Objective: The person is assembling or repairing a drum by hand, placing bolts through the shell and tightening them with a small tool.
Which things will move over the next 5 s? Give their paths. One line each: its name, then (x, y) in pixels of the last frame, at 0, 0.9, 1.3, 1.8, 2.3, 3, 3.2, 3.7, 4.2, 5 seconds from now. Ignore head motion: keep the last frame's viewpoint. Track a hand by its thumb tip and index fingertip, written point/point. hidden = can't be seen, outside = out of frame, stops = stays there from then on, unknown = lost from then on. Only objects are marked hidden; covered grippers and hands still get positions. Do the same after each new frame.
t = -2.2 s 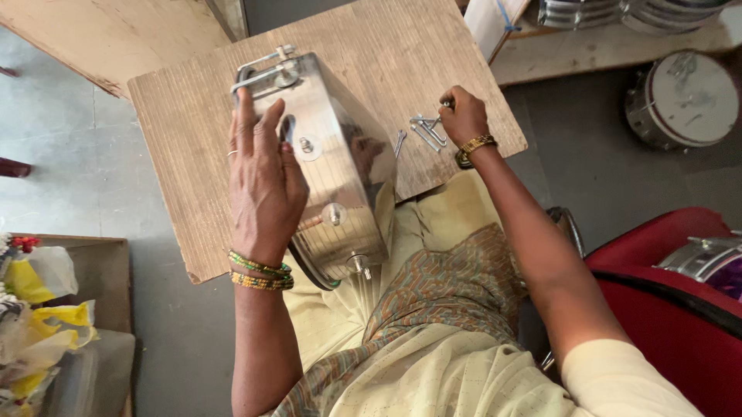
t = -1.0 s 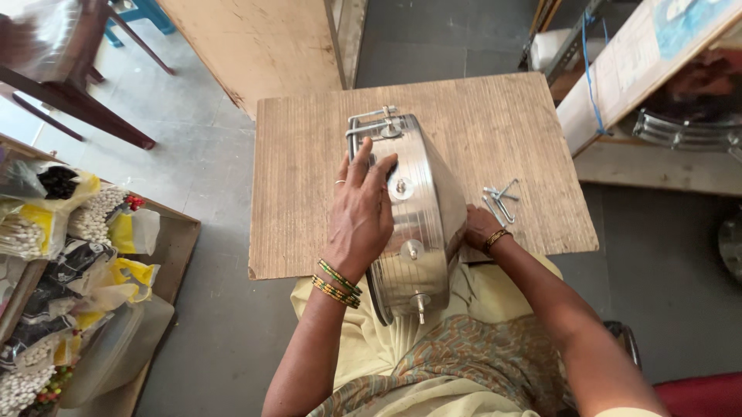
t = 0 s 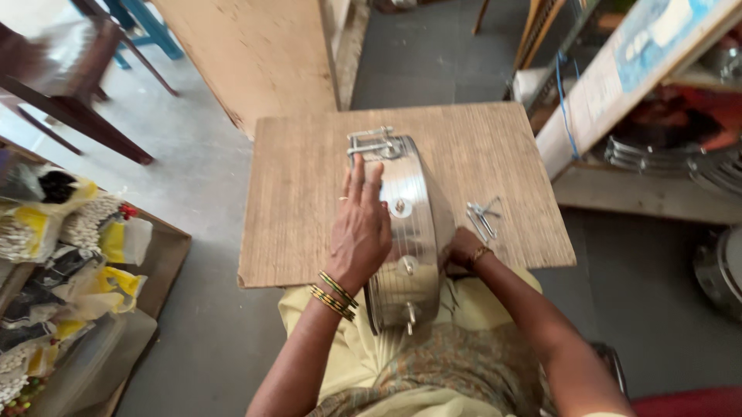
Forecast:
steel drum shell: (406, 232) (410, 259) (413, 227) (403, 225) (413, 217) (407, 213) (404, 212) (407, 212) (415, 215) (408, 213)
small steel wrench: hidden hidden hidden hidden hidden (439, 176) (437, 176) (426, 218) (443, 174) (447, 174)
steel hook bolt: (371, 147) (397, 193) (390, 188) (405, 218) (416, 207) (412, 206) (413, 207) (412, 208) (415, 204) (407, 206)
left hand: (382, 206)/(376, 165) (389, 194)/(385, 193) (375, 192)/(367, 163) (393, 213)/(377, 222) (394, 189)/(384, 147) (390, 172)/(376, 140) stops
right hand: (449, 255)/(453, 256) (442, 295)/(432, 301) (452, 242)/(437, 244) (448, 219)/(438, 224) (490, 205)/(494, 208) (446, 131)/(443, 131) (436, 134)/(432, 134) (426, 240)/(426, 241) (443, 142)/(438, 128) (426, 202)/(431, 182)

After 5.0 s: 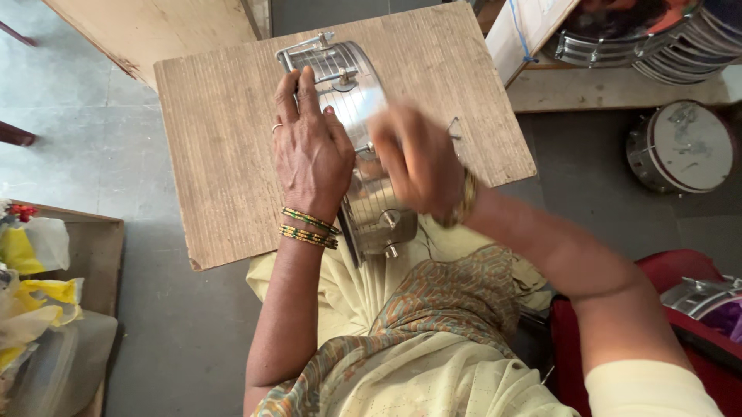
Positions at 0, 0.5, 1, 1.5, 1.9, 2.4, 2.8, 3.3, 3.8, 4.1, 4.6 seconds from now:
small steel wrench: (405, 101) (408, 101) (379, 98) (436, 157) (382, 97) (409, 110) (434, 123) (366, 98) (440, 121) (378, 101) (391, 178)
right hand: (384, 140)/(387, 114) (409, 54)/(398, 41) (368, 87)/(361, 69) (432, 151)/(434, 145) (365, 52)/(355, 48) (377, 133)/(375, 124) (432, 108)/(423, 95) (353, 80)/(349, 71) (443, 108)/(433, 89) (359, 53)/(346, 56) (391, 220)/(390, 219)

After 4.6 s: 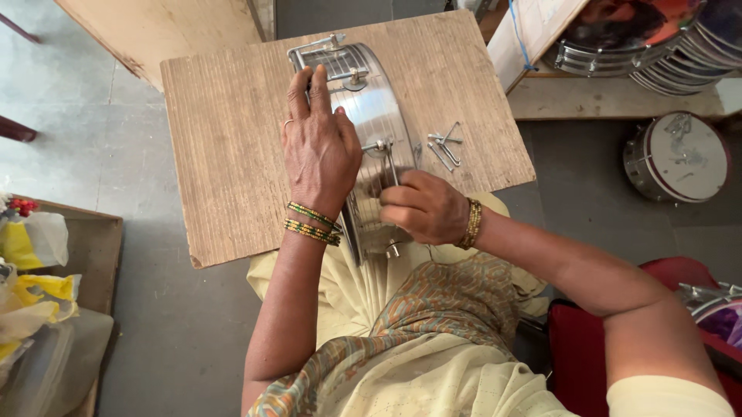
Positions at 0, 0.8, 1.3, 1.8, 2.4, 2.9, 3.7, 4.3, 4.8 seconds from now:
steel drum shell: (369, 151) (373, 154) (374, 155) (374, 151) (371, 156) (367, 177) (367, 182) (369, 175) (369, 172)
small steel wrench: (393, 174) (384, 96) (430, 105) (377, 90) (496, 120) (400, 154) (398, 155) (394, 158) (392, 157)
steel hook bolt: (370, 147) (370, 147) (370, 145) (370, 144) (364, 144) (354, 163) stops
left hand: (336, 110)/(316, 62) (336, 113)/(318, 66) (333, 111)/(315, 64) (336, 107)/(319, 59) (350, 141)/(326, 106) (338, 174)/(334, 162) (337, 169)/(334, 159) stops
right hand: (392, 216)/(391, 214) (384, 89)/(378, 74) (437, 77)/(431, 51) (349, 52)/(350, 52) (481, 116)/(469, 117) (390, 160)/(386, 143) (394, 160)/(391, 140) stops

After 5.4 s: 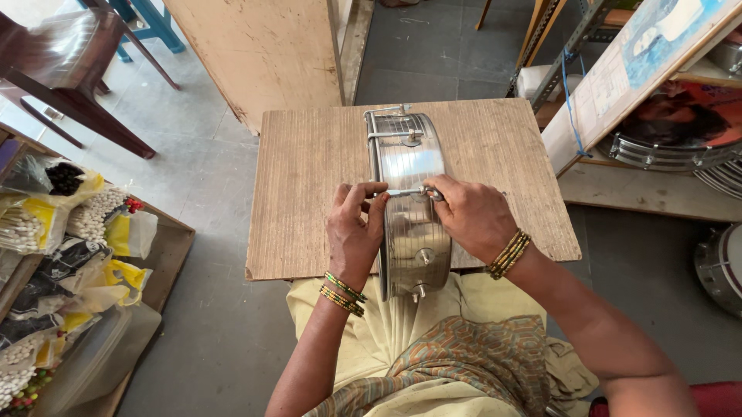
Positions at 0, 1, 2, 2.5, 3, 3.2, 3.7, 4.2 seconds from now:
small steel wrench: (435, 195) (440, 198) (439, 197) (436, 199) (437, 200) (441, 197) (483, 197) (496, 192)
steel hook bolt: (401, 192) (400, 194) (404, 193) (403, 194) (402, 198) (407, 196) (443, 192) (467, 194)
left hand: (385, 193)/(383, 186) (382, 195)/(375, 191) (381, 192)/(377, 206) (378, 192)/(377, 202) (380, 209)/(383, 197) (388, 215)/(386, 194) (376, 215)/(383, 196) (382, 219)/(395, 197)
right hand: (437, 198)/(429, 179) (435, 203)/(430, 180) (439, 203)/(431, 181) (437, 208)/(426, 184) (426, 204)/(424, 184) (426, 203)/(429, 186) (460, 195)/(461, 188) (469, 187)/(467, 184)

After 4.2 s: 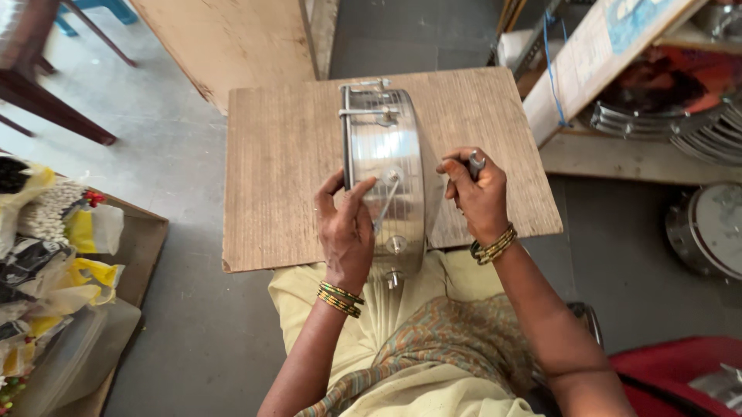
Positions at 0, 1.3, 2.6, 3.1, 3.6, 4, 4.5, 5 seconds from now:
steel drum shell: (388, 188) (385, 175) (386, 198) (390, 200) (394, 191) (394, 176) (392, 171) (391, 168)
small steel wrench: (475, 166) (441, 170) hidden hidden hidden (487, 184) (455, 132) (423, 126)
steel hook bolt: (446, 169) hidden (454, 201) stops
steel hook bolt: (366, 112) (366, 112) (353, 138) (358, 216) (364, 170) (364, 170) (364, 170) (355, 158)
left hand: (358, 201)/(370, 177) (353, 192)/(356, 165) (352, 145)/(349, 143) (366, 219)/(362, 213) (366, 165)/(356, 142) (366, 143)/(358, 97) stops
right hand: (447, 162)/(446, 159) (429, 173)/(434, 162) (423, 257)/(411, 261) (433, 230)/(419, 235) (439, 229)/(430, 238) (481, 177)/(483, 194) (461, 99)/(457, 87) (419, 94)/(420, 89)

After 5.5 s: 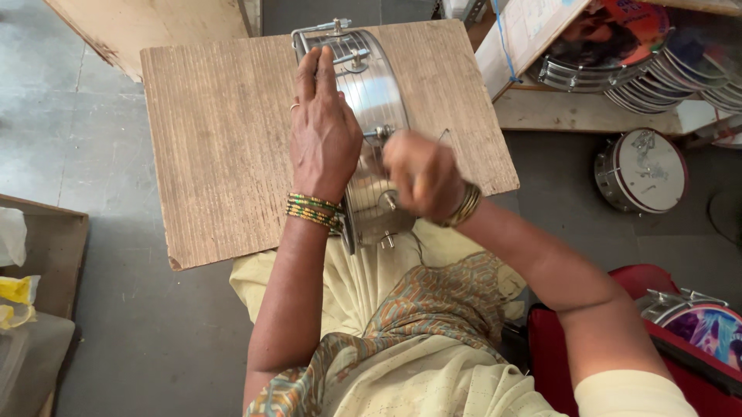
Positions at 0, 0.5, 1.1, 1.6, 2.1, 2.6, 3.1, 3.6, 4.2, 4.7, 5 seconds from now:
small steel wrench: (388, 141) (419, 70) (393, 161) (405, 72) (394, 159) (394, 77) (394, 160) (396, 72) (389, 161) (392, 76) (396, 80)
steel hook bolt: (371, 134) (393, 128) (370, 128) (390, 126) (377, 125) (373, 133) (375, 132) (375, 135) (374, 124) stops
right hand: (390, 157)/(391, 152) (415, 28)/(405, 3) (400, 177)/(395, 183) (401, 32)/(390, 13) (400, 178)/(391, 180) (390, 37)/(379, 17) (396, 183)/(390, 190) (390, 30)/(379, 23) (381, 180)/(378, 182) (381, 32)/(373, 25) (391, 74)/(386, 53)

